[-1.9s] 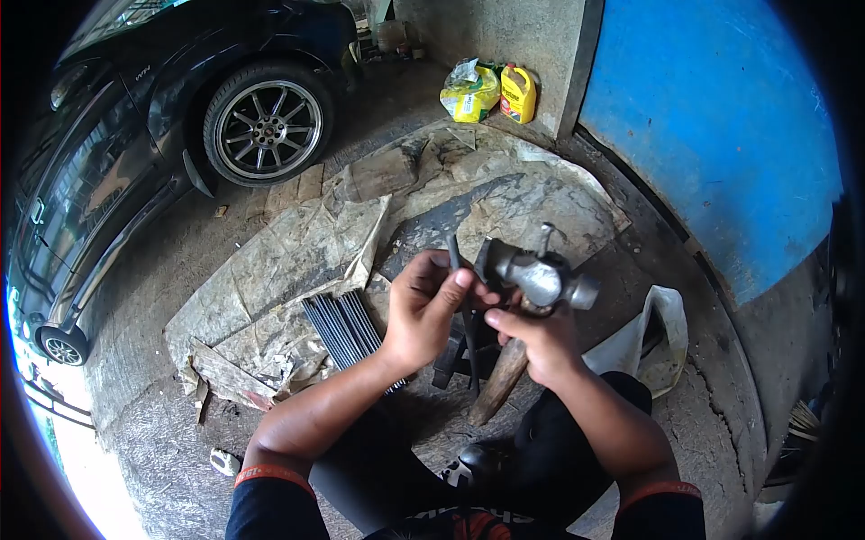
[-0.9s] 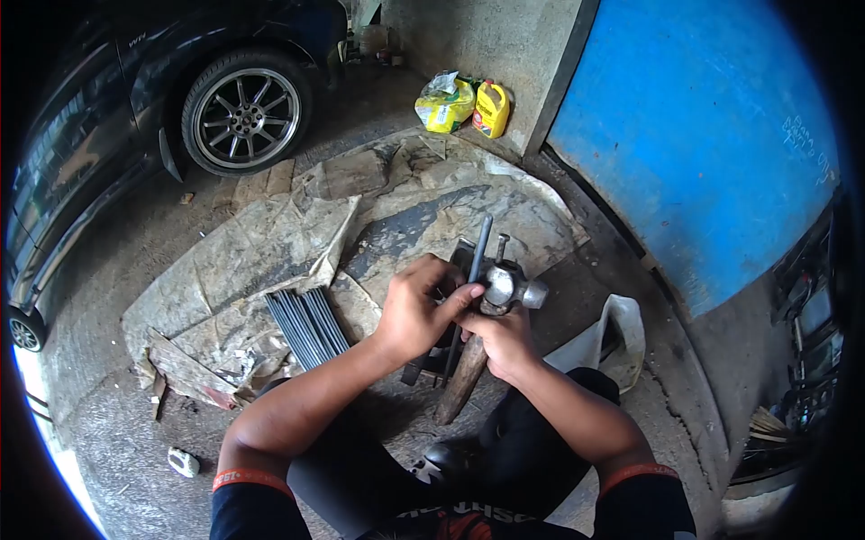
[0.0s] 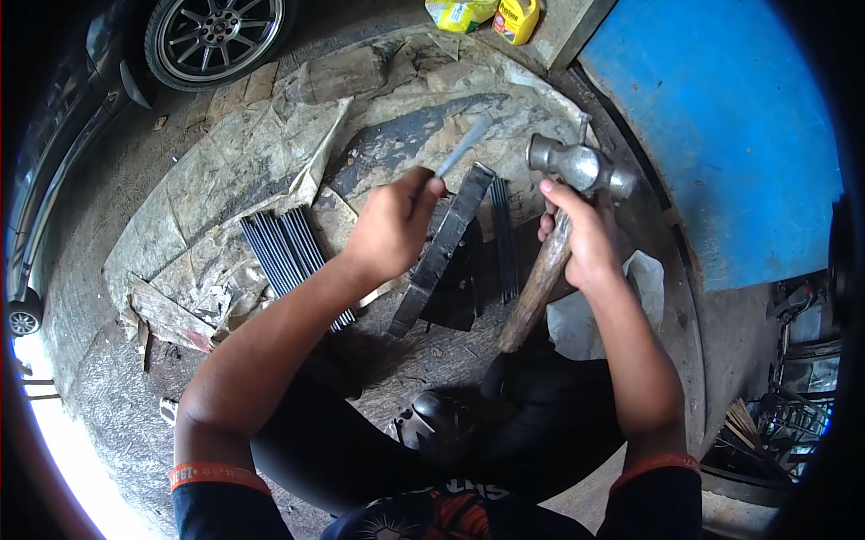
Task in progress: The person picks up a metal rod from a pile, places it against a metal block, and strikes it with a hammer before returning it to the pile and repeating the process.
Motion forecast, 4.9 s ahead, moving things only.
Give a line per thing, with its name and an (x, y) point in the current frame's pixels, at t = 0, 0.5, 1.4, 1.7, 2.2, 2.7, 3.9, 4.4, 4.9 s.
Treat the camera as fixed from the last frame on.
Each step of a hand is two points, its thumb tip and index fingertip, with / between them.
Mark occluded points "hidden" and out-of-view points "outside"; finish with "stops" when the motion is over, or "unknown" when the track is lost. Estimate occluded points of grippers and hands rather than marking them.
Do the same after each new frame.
ball-peen hammer with wooden handle: (569, 205) (527, 204) (515, 211) (525, 197) (530, 210) (608, 186) (510, 214) (556, 196) (529, 208)
thin metal rod: (406, 216) (391, 232) (371, 252) (374, 245) (364, 249) (375, 248) (366, 255) (376, 253) (374, 255)
left hand: (429, 178)/(427, 192) (422, 222)/(408, 226) (417, 230)/(412, 223) (406, 233)/(404, 224) (411, 235)/(406, 224) (410, 236)/(410, 221) (412, 237)/(406, 226) (411, 241)/(411, 227) (407, 243)/(408, 225)
right hand: (544, 184)/(550, 188) (508, 207)/(506, 202) (491, 213)/(493, 202) (506, 201)/(502, 187) (509, 215)/(508, 198) (562, 185)/(566, 181) (489, 216)/(488, 201) (530, 203)/(535, 198) (516, 213)/(517, 199)

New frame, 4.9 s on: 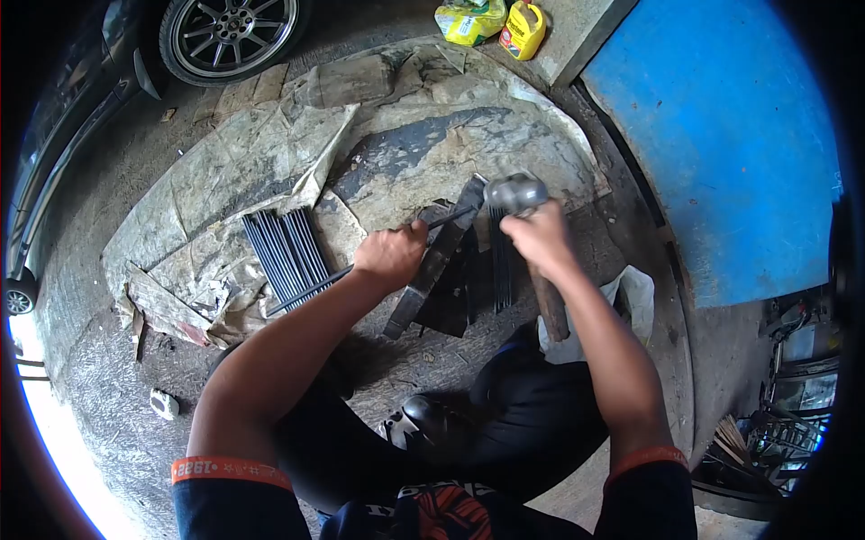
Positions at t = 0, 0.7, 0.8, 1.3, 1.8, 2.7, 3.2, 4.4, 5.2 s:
ball-peen hammer with wooden handle: (524, 219) (524, 232) (515, 228) (521, 235) (571, 197) (556, 200) (512, 230) (522, 225) (507, 238)
right hand: (512, 223)/(513, 210) (503, 233)/(502, 217) (502, 230)/(500, 208) (504, 232)/(505, 220) (533, 196)/(538, 186) (527, 197)/(529, 180) (498, 227)/(498, 212) (506, 233)/(512, 226) (497, 236)/(498, 225)

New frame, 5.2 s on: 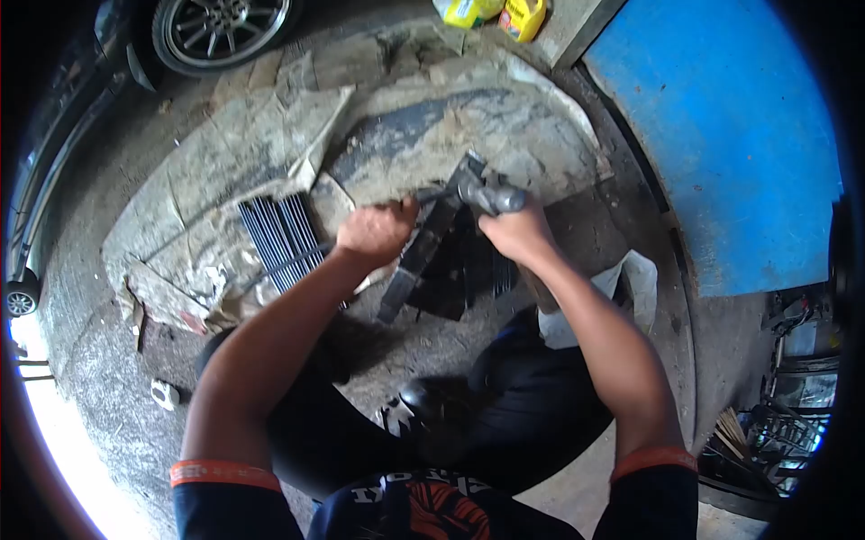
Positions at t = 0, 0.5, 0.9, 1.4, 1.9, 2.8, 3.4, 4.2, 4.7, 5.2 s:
ball-peen hammer with wooden handle: (501, 217) (564, 217) (632, 207) (628, 244) (614, 249) (593, 229) (548, 203) (524, 204) (545, 182) (524, 206)
thin metal rod: (362, 235) (419, 221) (484, 247) (520, 276) (522, 308) (499, 280) (387, 219) (346, 245) (369, 233) (374, 245)
left hand: (395, 224)/(404, 206) (459, 211)/(446, 200) (512, 217)/(503, 249) (532, 257)/(526, 295) (525, 265)/(517, 324) (515, 257)/(519, 264) (430, 205)/(412, 205) (378, 234)/(378, 235) (411, 218)/(395, 225) (421, 222)/(409, 225)
right hand: (491, 216)/(493, 204) (543, 218)/(549, 213) (606, 190)/(617, 184) (589, 236)/(602, 238) (577, 250)/(572, 242) (556, 232)/(555, 221) (522, 200)/(525, 194) (502, 200)/(503, 194) (518, 185)/(525, 175) (503, 206)/(507, 198)

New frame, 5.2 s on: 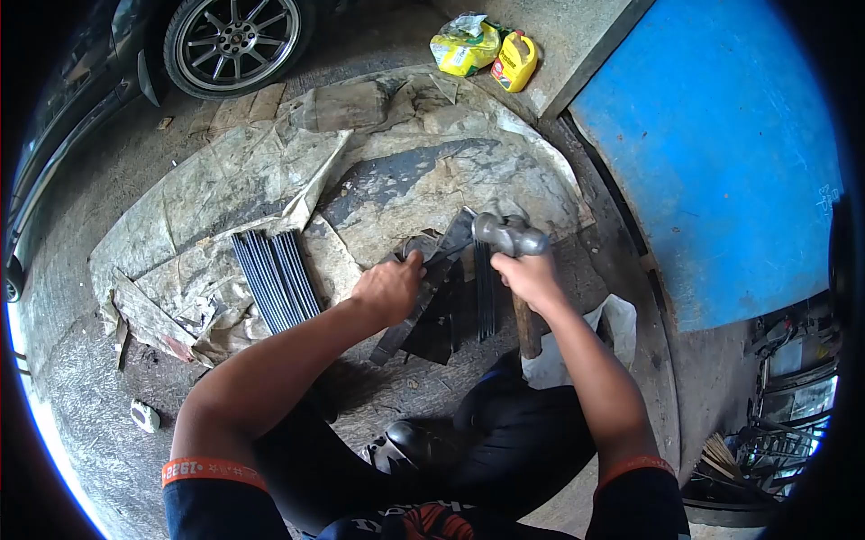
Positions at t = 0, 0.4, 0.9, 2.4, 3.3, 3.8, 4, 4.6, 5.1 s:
ball-peen hammer with wooden handle: (515, 259) (567, 227) (497, 258) (515, 256) (501, 259) (494, 257) (510, 251) (504, 259) (528, 239)
right hand: (496, 259)/(500, 251) (535, 226)/(538, 226) (487, 257)/(490, 249) (493, 259)/(496, 250) (483, 259)/(485, 247) (479, 257)/(481, 248) (487, 247)/(489, 238) (490, 259)/(489, 248) (504, 243)/(508, 234)

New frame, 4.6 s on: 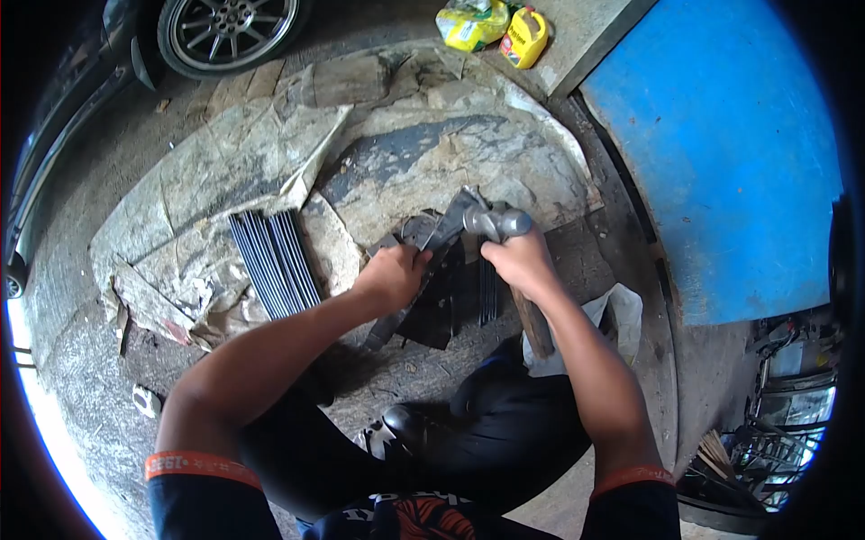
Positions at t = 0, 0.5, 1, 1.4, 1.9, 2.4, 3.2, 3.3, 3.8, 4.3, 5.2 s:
ball-peen hammer with wooden handle: (506, 246) (533, 226) (511, 240) (564, 218) (491, 246) (499, 257) (501, 251) (513, 259) hidden hidden (408, 419)
thin metal rod: (384, 282) (382, 276) (380, 280) (379, 282) (382, 285) (383, 286) (392, 285) (388, 278) (394, 287) (425, 282) (502, 339)
left hand: (429, 252)/(414, 268) (425, 248)/(411, 258) (426, 253)/(408, 263) (423, 251)/(406, 249) (426, 253)/(411, 258) (425, 249)/(409, 262) (428, 255)/(412, 269) (426, 239)/(411, 258) (419, 218)/(408, 279) (437, 215)/(425, 285) (504, 297)/(502, 347)
right hand: (490, 245)/(490, 233) (505, 231)/(511, 220) (494, 236)/(497, 226) (531, 213)/(535, 208) (482, 250)/(487, 242) (487, 257)/(491, 245) (498, 251)/(499, 242) (509, 271)/(522, 261) (493, 329)/(497, 318) (506, 271)/(506, 252) (518, 312)/(509, 301)

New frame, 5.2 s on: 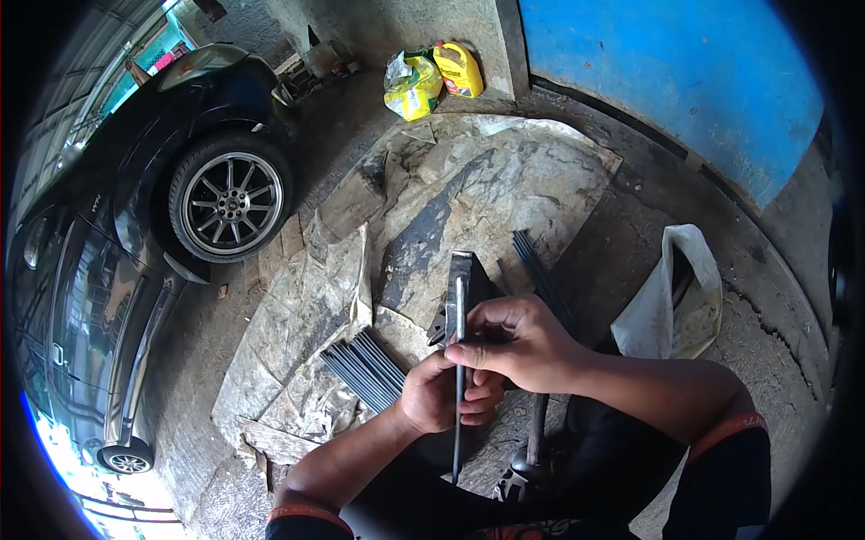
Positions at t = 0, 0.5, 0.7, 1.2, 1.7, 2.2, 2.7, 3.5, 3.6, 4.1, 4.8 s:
thin metal rod: (459, 378) (466, 386) (467, 386) (394, 345) (365, 390) (378, 381) (383, 386) stops
left hand: (445, 346)/(472, 383) (453, 355)/(479, 397) (449, 351)/(483, 396) (371, 308)/(391, 319) (354, 383)/(357, 375) (372, 375)/(363, 370) (389, 392)/(383, 393) (388, 389)/(387, 394) (388, 389)/(387, 394) (395, 394)/(392, 399) (392, 394)/(389, 401)
right hand: (454, 354)/(454, 347) (457, 362)/(466, 350) (457, 356)/(467, 348) (431, 330)/(423, 338) (404, 431)/(411, 423) (410, 409)/(410, 402) (413, 418)/(405, 406) (425, 414)/(409, 403) (426, 411)/(408, 402) (426, 412)/(410, 407) (419, 415)/(404, 405)

